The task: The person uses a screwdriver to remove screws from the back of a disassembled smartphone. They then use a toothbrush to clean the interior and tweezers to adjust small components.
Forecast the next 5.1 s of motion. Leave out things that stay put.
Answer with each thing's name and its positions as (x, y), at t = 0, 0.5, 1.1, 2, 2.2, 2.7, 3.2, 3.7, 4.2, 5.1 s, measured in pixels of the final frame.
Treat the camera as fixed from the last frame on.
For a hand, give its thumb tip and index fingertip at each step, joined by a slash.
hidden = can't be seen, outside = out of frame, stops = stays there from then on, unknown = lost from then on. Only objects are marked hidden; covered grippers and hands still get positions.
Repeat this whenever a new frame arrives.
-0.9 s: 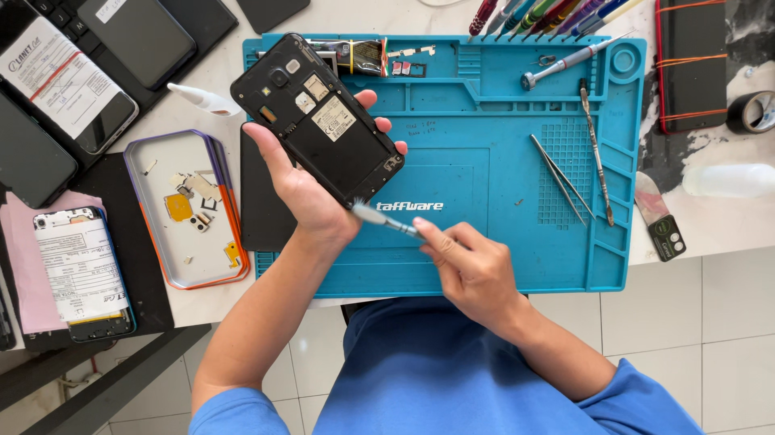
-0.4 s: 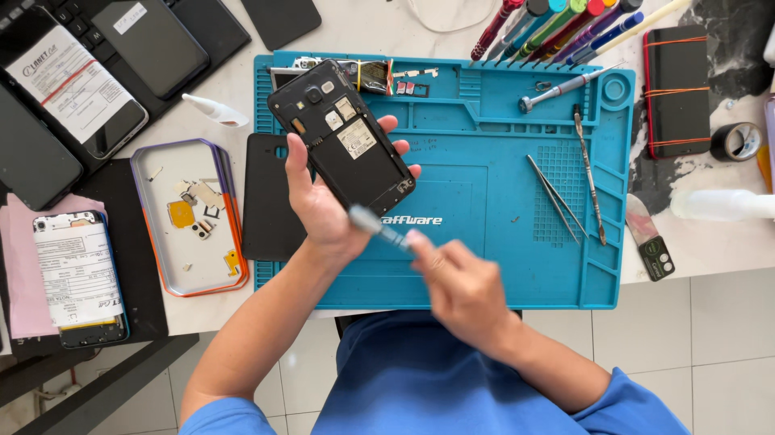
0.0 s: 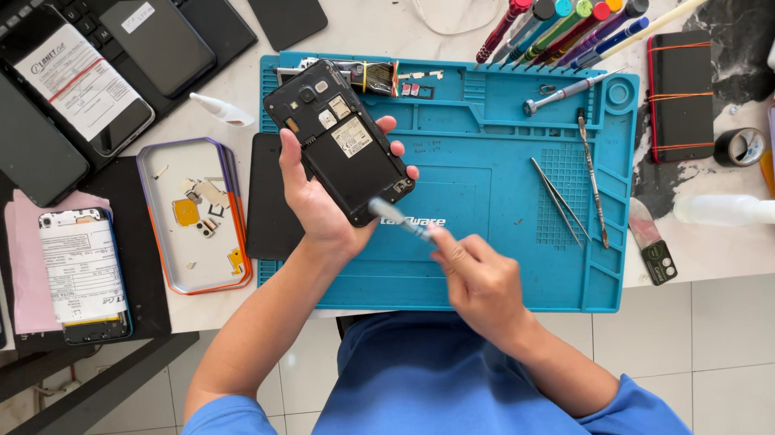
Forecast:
black smartphone with back cover removed: (339, 144) (345, 152) (350, 155) (351, 157) (356, 158) (359, 157) (350, 154) (353, 154) (366, 158) (421, 178)
blue-grey toothbrush: (434, 238) (420, 253) (430, 248) (434, 252) (446, 250) (472, 235) (433, 264) (443, 255) (478, 236) (600, 165)
left hand: (283, 133)/(368, 112) (292, 136)/(370, 126) (300, 139)/(375, 129) (302, 138)/(376, 130) (305, 138)/(382, 130) (312, 137)/(388, 130) (297, 139)/(374, 124) (301, 142)/(379, 124) (323, 140)/(392, 127) (374, 139)/(460, 163)
right hand: (442, 251)/(435, 229) (428, 266)/(419, 242) (439, 263)/(431, 236) (438, 269)/(434, 240) (449, 264)/(446, 237) (472, 250)/(472, 223) (438, 282)/(430, 251) (448, 271)/(443, 241) (477, 252)/(480, 222) (598, 189)/(612, 168)

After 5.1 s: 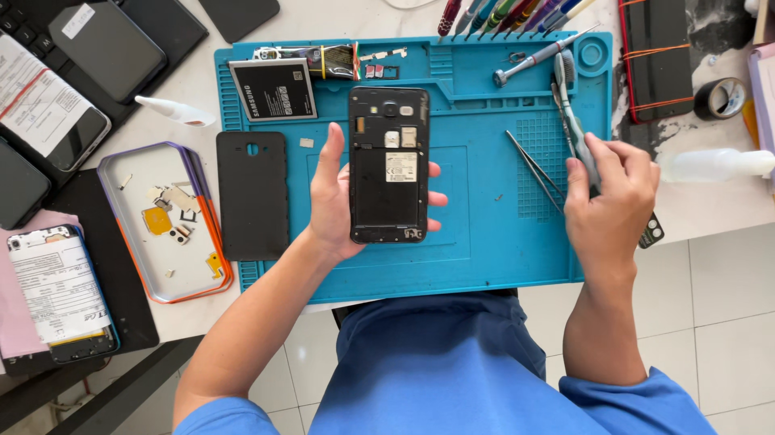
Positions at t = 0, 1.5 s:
black smartphone with back cover removed: (389, 164) (426, 206)
metal tweezers: (536, 169) (560, 168)
left hand: (333, 128)/(428, 145) (372, 168)/(466, 201)
right hand: (577, 159)/(589, 135) (530, 168)/(579, 169)

